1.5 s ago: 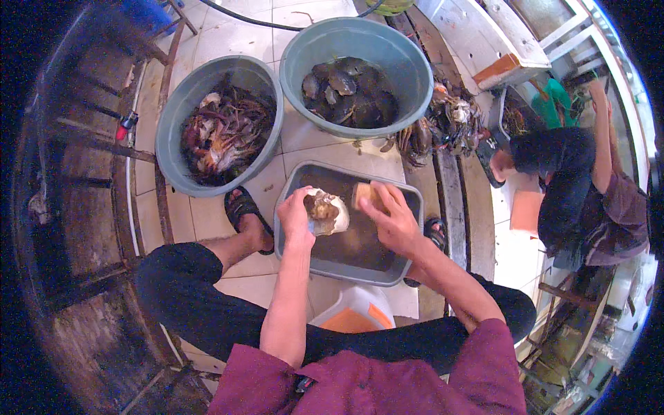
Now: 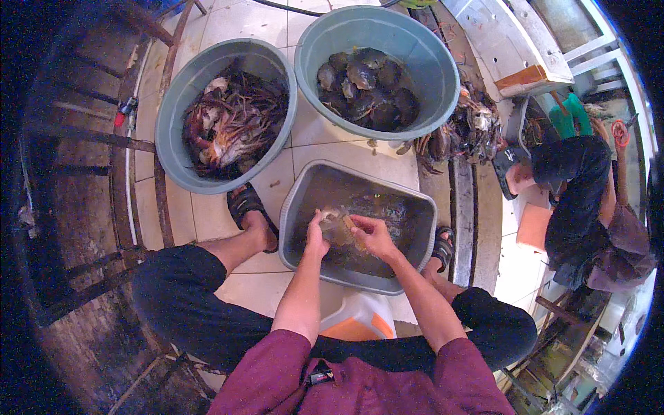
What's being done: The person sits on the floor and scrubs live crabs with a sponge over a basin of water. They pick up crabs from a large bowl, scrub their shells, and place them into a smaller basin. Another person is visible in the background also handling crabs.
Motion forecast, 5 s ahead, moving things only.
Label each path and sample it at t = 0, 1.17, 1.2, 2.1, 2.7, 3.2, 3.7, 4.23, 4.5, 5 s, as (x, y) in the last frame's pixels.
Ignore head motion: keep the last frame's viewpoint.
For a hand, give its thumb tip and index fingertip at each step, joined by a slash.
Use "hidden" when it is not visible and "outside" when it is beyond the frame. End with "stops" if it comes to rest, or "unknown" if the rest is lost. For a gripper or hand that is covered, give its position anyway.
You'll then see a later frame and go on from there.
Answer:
hollow crab shell with pale inside: (333, 226) (356, 197) (356, 197) (397, 75) (410, 78) stops
wooden scrub brush: (350, 226) hidden hidden (387, 238) hidden hidden hidden (399, 221) (394, 223) (386, 226)
crab body with legs: hidden hidden hidden hidden hidden hidden (365, 243) (352, 243) (354, 230) (353, 223)
left hand: (317, 208)/(333, 210) (332, 179)/(342, 172) (333, 179)/(343, 172) (333, 216)/(334, 213) (342, 228)/(325, 216) (341, 219)/(350, 222) (353, 219)/(364, 226) (336, 221)/(353, 225) (338, 207)/(354, 211) (348, 214)/(352, 210)
right hand: (353, 228)/(352, 216) (378, 217)/(371, 197) (381, 219)/(373, 199) (397, 100)/(401, 92) (371, 247)/(376, 222) (385, 240)/(396, 221) (372, 249)/(374, 230) (393, 227)/(403, 212) (375, 228)/(373, 216) (393, 231)/(399, 215)

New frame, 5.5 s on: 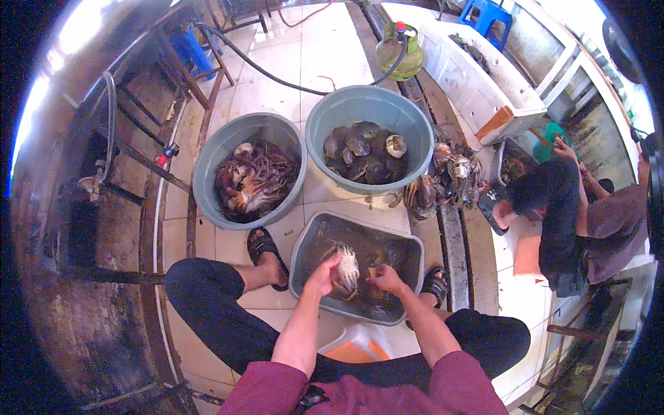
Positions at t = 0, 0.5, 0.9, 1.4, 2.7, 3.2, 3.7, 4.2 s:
wooden scrub brush: (373, 274) (384, 255) (382, 267) (383, 255) (379, 262) (366, 265) (352, 250) (359, 249)
crab body with legs: (347, 270) (339, 247) (347, 252) (361, 262) (353, 250) (339, 247) (350, 243) (353, 247)
left hand: (339, 254)/(347, 255) (333, 236)/(345, 237) (344, 245)/(350, 243) (365, 259)/(362, 256) (351, 254)/(353, 251) (324, 235)/(337, 233) (335, 233)/(356, 232) (336, 232)/(357, 232)
right hand: (368, 279)/(377, 268) (380, 265)/(388, 240) (378, 266)/(382, 247) (365, 262)/(376, 246) (360, 263)/(375, 256) (362, 249)/(354, 252) (363, 263)/(358, 236) (374, 264)/(355, 243)

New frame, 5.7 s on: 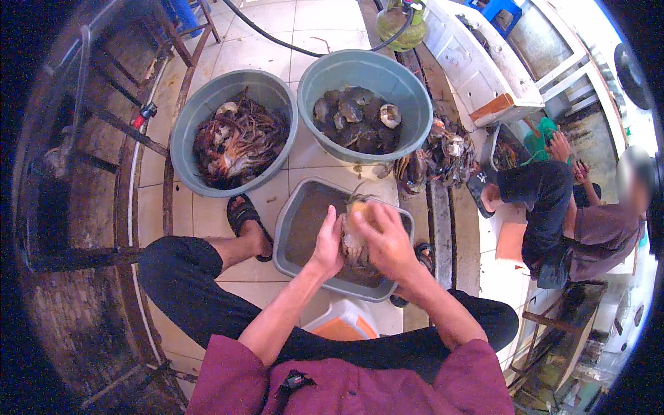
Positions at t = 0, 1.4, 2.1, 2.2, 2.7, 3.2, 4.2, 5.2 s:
wooden scrub brush: (359, 213) (359, 215) (345, 234) (364, 214) (343, 234) (353, 245) (345, 233) (368, 241)
crab body with legs: (353, 239) (348, 237) (354, 219) (347, 232) (343, 216) (311, 239) (324, 227) (325, 235)
left hand: (329, 205)/(361, 207) (314, 195)/(352, 206) (333, 200)/(362, 209) (337, 201)/(362, 205) (325, 205)/(349, 207) (301, 226)/(307, 228) (313, 216)/(322, 216) (318, 225)/(331, 230)
right hand: (367, 238)/(351, 217) (363, 246)/(348, 223) (366, 248)/(347, 225) (373, 239)/(357, 215) (360, 252)/(341, 233) (351, 239)/(350, 235) (345, 228)/(344, 221) (362, 243)/(366, 236)

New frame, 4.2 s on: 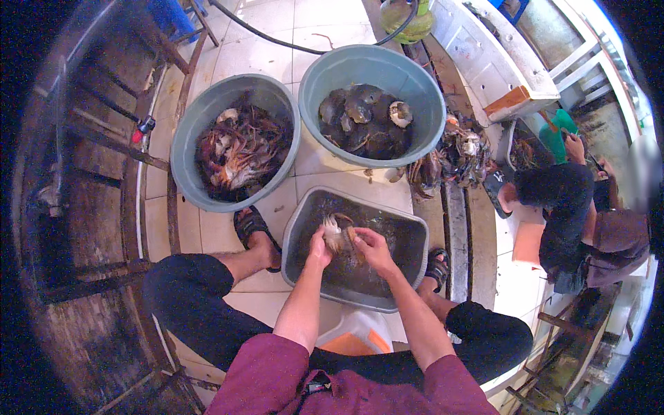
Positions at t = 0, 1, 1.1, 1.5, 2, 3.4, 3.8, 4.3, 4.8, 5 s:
wooden scrub brush: (355, 243) (379, 249) (367, 246) (375, 212) (370, 224) (397, 225) (408, 224) (411, 227) (399, 232) (366, 230)
crab body with legs: (333, 234) (334, 245) (338, 238) (341, 191) (346, 212) (366, 240) (374, 228) (373, 211) (335, 202) (347, 209)
left hand: (321, 225)/(331, 223) (326, 235)/(340, 238) (329, 225)/(347, 229) (334, 181)/(352, 176) (326, 197)/(367, 196) (368, 237)/(367, 239) (356, 242)/(353, 237) (355, 221)/(371, 211) (306, 191)/(331, 183) (321, 202)/(338, 197)
right hand: (354, 238)/(353, 230) (373, 251)/(377, 244) (368, 247)/(371, 237) (380, 229)/(381, 208) (381, 254)/(363, 234) (376, 230)/(379, 214) (388, 220)/(391, 207) (395, 216)/(399, 204) (392, 217)/(390, 206) (363, 248)/(370, 207)

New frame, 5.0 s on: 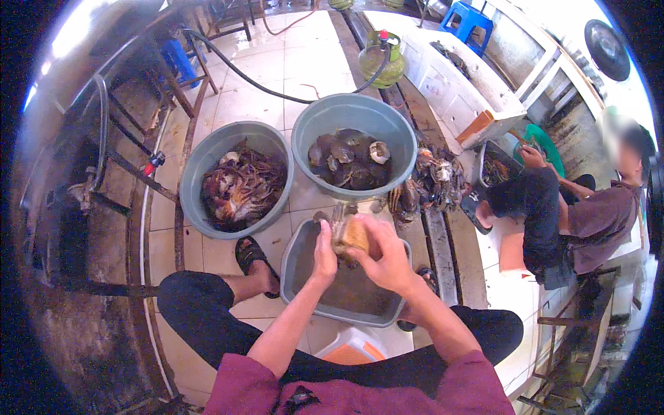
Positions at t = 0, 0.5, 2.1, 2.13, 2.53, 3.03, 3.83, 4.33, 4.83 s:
wooden scrub brush: (355, 237) (358, 230) (365, 216) (354, 223) (351, 222) (357, 226) (359, 250) (357, 244) (390, 246)
crab body with legs: (340, 230) (347, 230) (349, 245) (350, 251) (352, 256) (347, 240) (349, 244) (348, 240) (336, 265)
left hand: (318, 224)/(332, 222) (329, 227)/(338, 223) (321, 218)/(342, 217) (320, 218)/(341, 216) (315, 217)/(356, 221) (332, 217)/(356, 221) (340, 221)/(358, 226) (341, 222)/(359, 227) (329, 250)/(339, 252)
right hand: (353, 252)/(356, 218) (360, 249)/(355, 226) (365, 246)/(349, 225) (365, 245)/(349, 224) (368, 236)/(353, 217) (369, 248)/(354, 228) (384, 261)/(361, 249) (380, 263)/(356, 250) (411, 262)/(386, 248)

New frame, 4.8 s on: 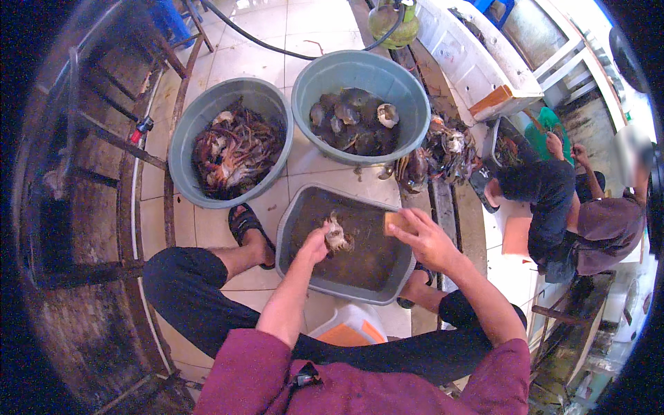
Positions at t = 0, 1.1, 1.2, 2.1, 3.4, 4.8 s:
wooden scrub brush: (396, 223) (406, 248) (414, 248) (418, 241) (429, 239) (379, 227)
crab body with legs: (335, 236) (336, 244) (349, 244) (321, 188) hidden hidden
left hand: (328, 220)/(338, 222) (343, 239)/(336, 238) (346, 238)/(339, 236) (314, 182)/(315, 181) (335, 245)/(319, 237) (347, 226)/(345, 219)
right hand: (418, 242)/(392, 226) (422, 272)/(407, 248) (422, 271)/(408, 247) (429, 263)/(418, 240) (438, 263)/(430, 238) (364, 231)/(372, 223)

